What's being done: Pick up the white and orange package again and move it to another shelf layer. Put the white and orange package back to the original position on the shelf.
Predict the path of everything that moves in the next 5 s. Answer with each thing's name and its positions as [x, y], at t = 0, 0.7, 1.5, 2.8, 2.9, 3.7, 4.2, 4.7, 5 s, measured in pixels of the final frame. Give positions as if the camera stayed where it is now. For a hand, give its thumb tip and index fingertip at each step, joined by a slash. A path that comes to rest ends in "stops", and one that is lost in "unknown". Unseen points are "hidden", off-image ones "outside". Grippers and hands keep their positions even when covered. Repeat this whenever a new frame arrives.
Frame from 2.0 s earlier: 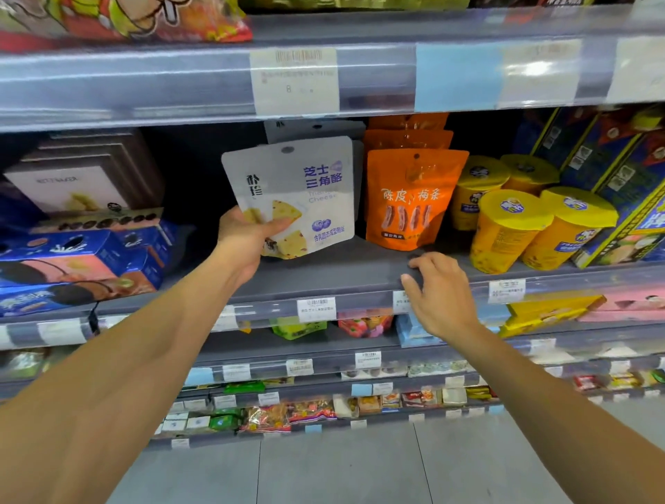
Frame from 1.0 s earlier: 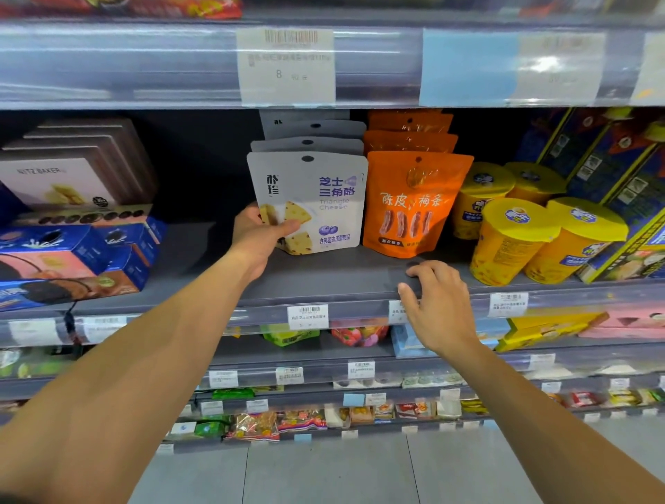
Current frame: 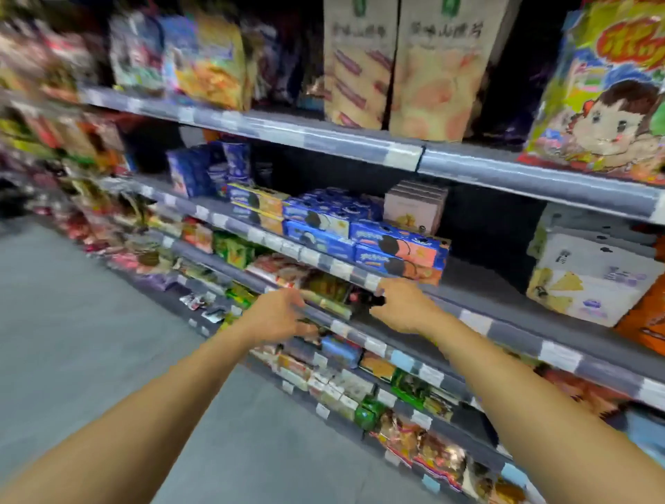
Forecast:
white cheese snack pouch: hidden [198, 144] [198, 144] [198, 144] [198, 144] [203, 145] [214, 149] [160, 148] [113, 145]
orange plum snack pouch: hidden [210, 142] [210, 142] [214, 148] [212, 149] [183, 150] [186, 154] [144, 149] [93, 147]
left hand: [312, 328]/[304, 307] [39, 292]/[37, 281] [89, 189]/[91, 188] [178, 171]/[185, 162] [181, 169]/[186, 159] [199, 151]/[193, 144] [207, 159]/[208, 159] [159, 157]/[147, 159] [111, 154]/[100, 155]
right hand: [371, 308]/[380, 297] [106, 268]/[130, 264] [107, 187]/[118, 188] [212, 158]/[234, 159] [212, 158]/[231, 158] [191, 163]/[193, 162] [192, 166]/[196, 166] [153, 160]/[158, 162] [105, 160]/[110, 160]

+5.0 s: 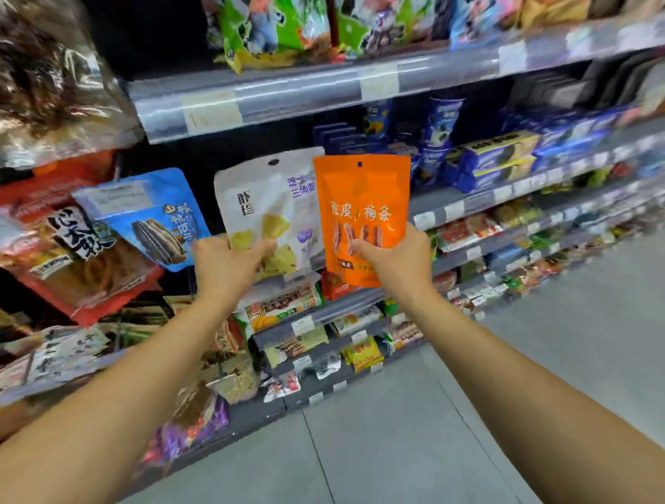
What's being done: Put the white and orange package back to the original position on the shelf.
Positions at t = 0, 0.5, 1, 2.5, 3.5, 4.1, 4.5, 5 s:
white cheese snack pouch: [272, 215] [552, 258] outside outside outside outside outside [660, 97]
orange plum snack pouch: [363, 219] outside outside outside outside outside outside outside
left hand: [271, 239]/[257, 257] [534, 289]/[532, 280] outside outside outside outside [655, 103]/[654, 93] [645, 111]/[632, 107]
right hand: [351, 239]/[365, 229] outside outside outside outside outside outside outside

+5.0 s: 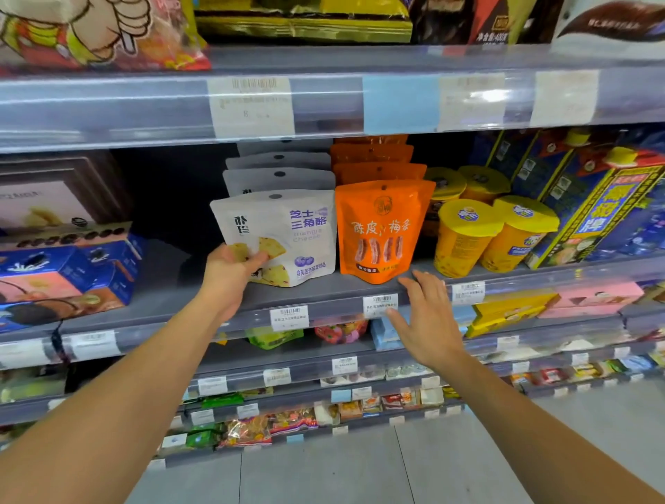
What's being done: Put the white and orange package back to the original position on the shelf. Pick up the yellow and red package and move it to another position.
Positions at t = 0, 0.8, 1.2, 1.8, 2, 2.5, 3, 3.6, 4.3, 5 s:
yellow and red lollipop bag: [102, 34] [102, 34] [102, 34] [102, 34] [102, 34] [102, 34] [102, 34] outside outside outside
left hand: [264, 256]/[258, 240] [259, 292]/[234, 259] [258, 260]/[215, 188] unknown
right hand: [387, 307]/[404, 279] [379, 293]/[396, 255] [361, 254]/[389, 197] unknown

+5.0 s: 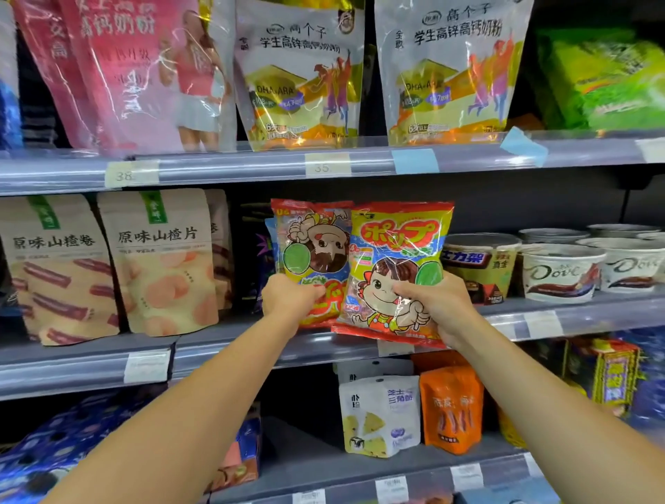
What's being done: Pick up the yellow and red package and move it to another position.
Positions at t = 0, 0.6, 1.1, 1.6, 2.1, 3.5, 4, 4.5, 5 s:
yellow and red lollipop bag: [397, 272] [398, 279] [404, 280] [398, 283] [356, 304] outside outside [50, 264] [44, 264]
yellow and red lollipop bag: [313, 262] [297, 266] [288, 255] [276, 257] [227, 303] outside outside outside outside
left hand: [324, 285]/[303, 291] [300, 287]/[295, 275] [290, 277]/[281, 264] [276, 279]/[268, 266] [224, 335]/[215, 322] outside outside outside outside
right hand: [389, 288]/[398, 272] [392, 296]/[401, 280] [399, 298]/[406, 281] [392, 300]/[400, 284] [356, 330]/[361, 310] outside outside/[26, 279] [41, 272]/[63, 271] [38, 268]/[61, 262]

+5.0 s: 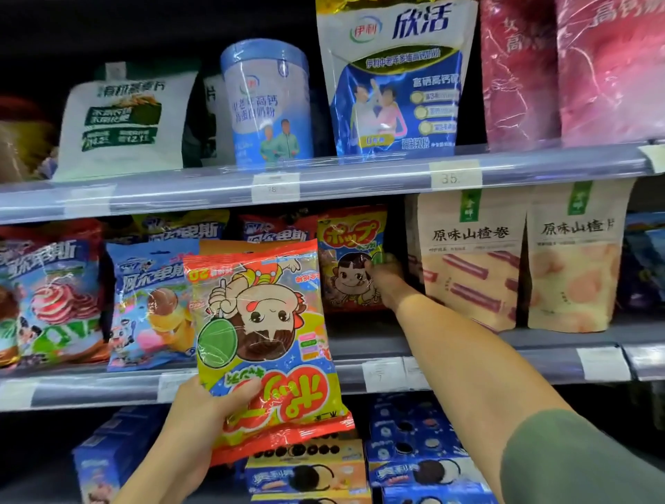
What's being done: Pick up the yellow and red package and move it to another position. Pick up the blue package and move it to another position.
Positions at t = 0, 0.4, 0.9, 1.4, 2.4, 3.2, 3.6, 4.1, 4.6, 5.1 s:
yellow and red lollipop bag: [352, 260] [352, 263] [357, 262] hidden hidden hidden [350, 229] [350, 229] hidden hidden
yellow and red lollipop bag: [268, 348] [267, 344] [271, 319] [356, 255] [358, 266] [357, 272] [363, 285] [368, 291] stops
left hand: [265, 393]/[260, 370] [267, 385]/[259, 360] [267, 358]/[267, 347] [351, 290]/[338, 276] [348, 277]/[326, 273] [356, 288]/[316, 274] [363, 299]/[314, 278] [426, 321]/[405, 287] outside outside
right hand: [366, 263]/[373, 258] [365, 270]/[378, 263] [358, 287]/[375, 257] [458, 361]/[460, 335] [452, 376]/[457, 346] [452, 377]/[458, 349] [452, 373]/[457, 345] [497, 356]/[498, 322] outside outside

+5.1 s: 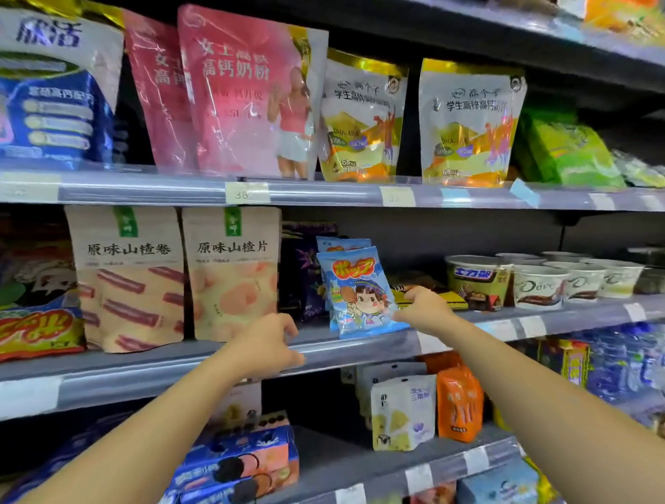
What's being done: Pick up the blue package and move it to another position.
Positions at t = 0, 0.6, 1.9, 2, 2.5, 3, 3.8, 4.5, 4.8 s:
blue lollipop bag: [362, 291] [365, 291] [446, 271] [452, 271] [457, 276] [460, 278] [469, 286] [401, 341] [280, 464]
blue lollipop bag: [335, 249] [335, 249] [353, 293] [351, 295] [350, 296] [359, 289] [348, 279] [214, 396] outside
left hand: [303, 355]/[296, 333] [321, 320]/[310, 304] [368, 303]/[321, 290] [366, 299]/[326, 297] [361, 291]/[343, 293] [374, 272]/[344, 278] [382, 277]/[352, 278] [256, 409]/[221, 396] outside
right hand: [389, 317]/[408, 301] [359, 301]/[376, 295] [438, 282]/[443, 274] [442, 284]/[447, 274] [447, 287]/[452, 278] [452, 288]/[456, 279] [458, 295]/[456, 285] [395, 359]/[386, 337] [277, 495]/[277, 453]

